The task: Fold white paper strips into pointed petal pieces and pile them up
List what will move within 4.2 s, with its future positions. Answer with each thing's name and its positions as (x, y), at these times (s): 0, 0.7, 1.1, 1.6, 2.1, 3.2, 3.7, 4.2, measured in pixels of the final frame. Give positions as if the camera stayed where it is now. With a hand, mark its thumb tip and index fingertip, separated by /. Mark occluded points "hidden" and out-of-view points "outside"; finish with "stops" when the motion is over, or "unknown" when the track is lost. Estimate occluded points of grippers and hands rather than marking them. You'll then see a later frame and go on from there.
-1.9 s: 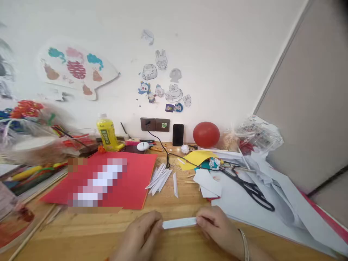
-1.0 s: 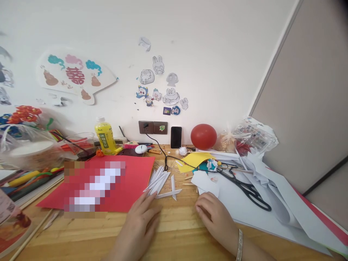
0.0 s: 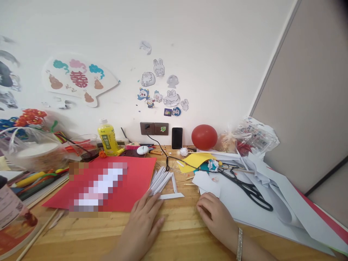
folded white paper petal strip: (171, 196) (169, 195) (165, 190) stops
small white paper rectangle: (207, 185) (207, 185) (207, 185) (204, 189) (206, 189) (180, 229) (182, 232) (183, 238)
left hand: (161, 215)/(163, 203) (158, 216)/(163, 203) (156, 212)/(161, 197) (160, 221)/(167, 205) (160, 226)/(167, 215) unknown
right hand: (200, 206)/(198, 214) (200, 206)/(198, 214) (201, 205)/(198, 214) (209, 197)/(203, 201) (209, 195)/(206, 201) (190, 235)/(185, 237) (183, 249)/(183, 216) (182, 242)/(184, 236)

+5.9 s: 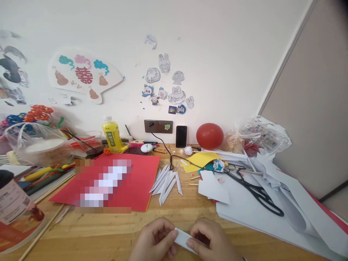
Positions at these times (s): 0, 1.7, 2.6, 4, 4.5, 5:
small white paper rectangle: (185, 241) (184, 222) (185, 233) (185, 245) (185, 241) (185, 229)
right hand: (189, 240)/(191, 244) (193, 224)/(192, 217) (195, 225)/(193, 223) (189, 234)/(190, 230) (191, 227)/(193, 224) (199, 219)/(197, 218)

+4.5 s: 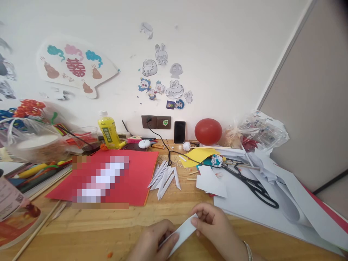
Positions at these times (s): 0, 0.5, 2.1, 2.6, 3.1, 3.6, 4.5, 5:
small white paper rectangle: (183, 233) (183, 222) (179, 234) (180, 234) (177, 237) (183, 229) (182, 225) (182, 226)
left hand: (175, 234)/(175, 247) (171, 232)/(169, 236) (144, 255)/(169, 245) (159, 231)/(168, 220) (170, 242)/(172, 253) (179, 258)/(188, 253) outside/(195, 253) outside/(194, 253)
right hand: (188, 221)/(191, 217) (196, 213)/(195, 212) (197, 229)/(190, 210) (187, 259)/(183, 242) (197, 253)/(177, 254) (193, 238)/(188, 250) (192, 242)/(192, 239) (195, 237)/(190, 231)

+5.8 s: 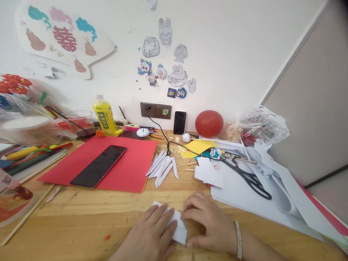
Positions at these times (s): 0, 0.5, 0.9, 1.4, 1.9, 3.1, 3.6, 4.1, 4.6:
small white paper rectangle: (173, 223) (173, 229) (181, 229) (184, 230) (191, 233) (190, 238) (184, 225) (182, 216) (180, 213)
right hand: (182, 249)/(179, 222) (188, 216)/(188, 209) (184, 230)/(179, 210) (189, 214)/(187, 210) (187, 211)/(182, 212) (190, 216)/(181, 214) (193, 220)/(193, 231) (190, 225)/(193, 233) (188, 224)/(188, 226)

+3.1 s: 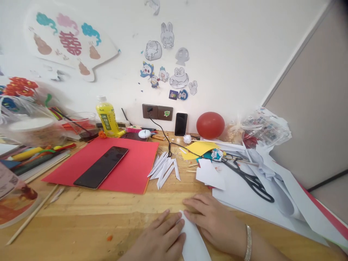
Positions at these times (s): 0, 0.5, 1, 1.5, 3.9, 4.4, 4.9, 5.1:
small white paper rectangle: (192, 240) (185, 227) (184, 218) (181, 215) (175, 214) (178, 213) (191, 235) (193, 234)
left hand: (183, 244)/(184, 236) (170, 248)/(183, 218) unknown
right hand: (192, 218)/(183, 216) (195, 222)/(195, 233) (192, 227)/(195, 235) (190, 225)/(190, 227) (187, 227)/(186, 212) (194, 213)/(191, 206) (191, 216)/(189, 208) (193, 206)/(195, 207)

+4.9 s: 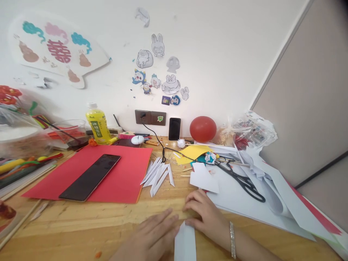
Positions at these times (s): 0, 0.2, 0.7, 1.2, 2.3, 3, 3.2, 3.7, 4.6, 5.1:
small white paper rectangle: (185, 244) (188, 242) (191, 249) (191, 250) (196, 252) (193, 250) stops
left hand: (168, 248)/(182, 226) (166, 252)/(184, 238) (172, 251)/(184, 240) (173, 253)/(182, 244) (173, 260)/(185, 244) (172, 257)/(183, 245) (162, 253)/(181, 244) (159, 253)/(182, 238) (159, 253)/(182, 238) (165, 256)/(182, 241)
right hand: (186, 223)/(184, 215) (187, 213)/(190, 213) (184, 226)/(185, 227) (182, 225)/(187, 227) (185, 225)/(185, 232) (185, 219)/(184, 226) stops

